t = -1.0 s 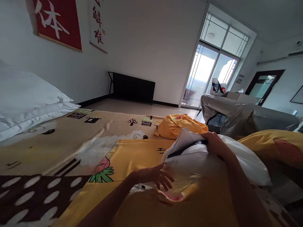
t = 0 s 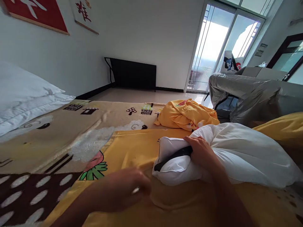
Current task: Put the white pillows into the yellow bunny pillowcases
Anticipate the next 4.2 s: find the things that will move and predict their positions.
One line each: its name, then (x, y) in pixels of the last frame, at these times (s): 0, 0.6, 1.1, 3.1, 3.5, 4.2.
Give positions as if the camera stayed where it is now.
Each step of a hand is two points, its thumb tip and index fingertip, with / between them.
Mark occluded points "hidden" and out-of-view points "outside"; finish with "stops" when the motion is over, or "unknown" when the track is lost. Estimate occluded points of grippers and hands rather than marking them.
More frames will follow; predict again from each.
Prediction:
white pillow with dark stripe: (230, 155) (229, 156) (230, 157) (232, 159) (229, 165) (225, 165)
yellow bunny pillowcase: (135, 173) (135, 173) (135, 173) (135, 173) (135, 173) (134, 193)
right hand: (195, 153)/(184, 147) (195, 153)/(185, 150) (195, 154)/(184, 150) (176, 167)/(165, 156) (171, 179)/(161, 167) (166, 181)/(155, 174)

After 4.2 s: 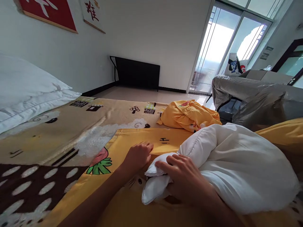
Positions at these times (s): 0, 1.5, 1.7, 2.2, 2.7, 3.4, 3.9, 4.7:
white pillow with dark stripe: (227, 165) (226, 164) (230, 165) (226, 173) (212, 172) (205, 193) (198, 213) (209, 195)
yellow bunny pillowcase: (137, 188) (146, 185) (142, 188) hidden hidden hidden hidden hidden
left hand: (148, 153)/(150, 153) (136, 158)/(140, 158) (120, 169)/(127, 164) (125, 167)/(125, 172) (125, 167)/(117, 177) (121, 177)/(112, 193) (125, 178)/(116, 191) (132, 160)/(131, 166)
right hand: (168, 179)/(158, 171) (164, 162)/(158, 151) (164, 161)/(159, 150) (162, 170)/(151, 165) (146, 175)/(141, 171) unknown

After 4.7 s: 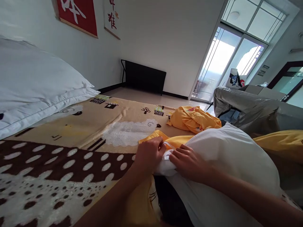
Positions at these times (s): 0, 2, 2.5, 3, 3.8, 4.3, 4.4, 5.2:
white pillow with dark stripe: (223, 170) hidden (224, 181) (222, 172) (230, 180) (240, 177) (243, 176) (242, 171)
yellow bunny pillowcase: (144, 192) (156, 162) (152, 158) (153, 155) (160, 166) (178, 214) (173, 208) (203, 226)
left hand: (163, 145)/(161, 150) (183, 169)/(179, 179) (167, 165)/(172, 160) (165, 173)/(172, 171) outside (212, 169)/(198, 182) (198, 168)/(183, 181) (231, 197)/(230, 205)

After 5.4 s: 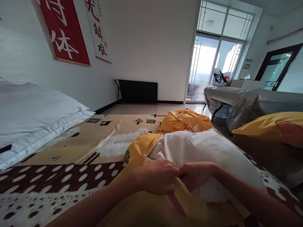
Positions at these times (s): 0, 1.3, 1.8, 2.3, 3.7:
white pillow with dark stripe: (208, 161) (219, 165) (223, 161) (225, 157) (211, 151)
yellow bunny pillowcase: (156, 199) (144, 178) (157, 175) (170, 153) (170, 150)
left hand: (173, 183)/(171, 184) (163, 127)/(164, 125) (182, 147)/(188, 142) (144, 141)/(141, 142) (151, 148)/(154, 148)
right hand: (182, 190)/(179, 187) (172, 163)/(167, 154) unknown

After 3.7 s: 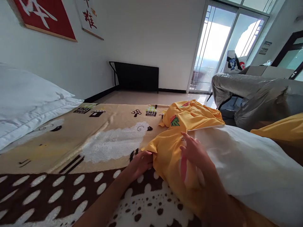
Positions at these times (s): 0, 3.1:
white pillow with dark stripe: (241, 169) (252, 171)
yellow bunny pillowcase: (178, 158) (184, 153)
left hand: (151, 154)/(155, 153) (157, 158)/(154, 156)
right hand: (183, 147)/(181, 134) (161, 158)/(160, 157)

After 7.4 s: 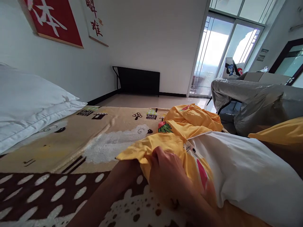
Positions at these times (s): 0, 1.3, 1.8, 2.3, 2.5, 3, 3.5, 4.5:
yellow bunny pillowcase: (180, 154) (174, 157) (171, 156) (179, 154) (179, 151) (180, 153) (180, 152) (180, 156)
left hand: (142, 149)/(146, 141) (131, 142)/(136, 133) unknown
right hand: (152, 159)/(154, 163) (160, 175)/(156, 175) (160, 181)/(162, 188) (149, 162)/(151, 166) (150, 160)/(156, 165) (150, 157)/(155, 163) (154, 158)/(156, 161) (152, 155)/(159, 158)

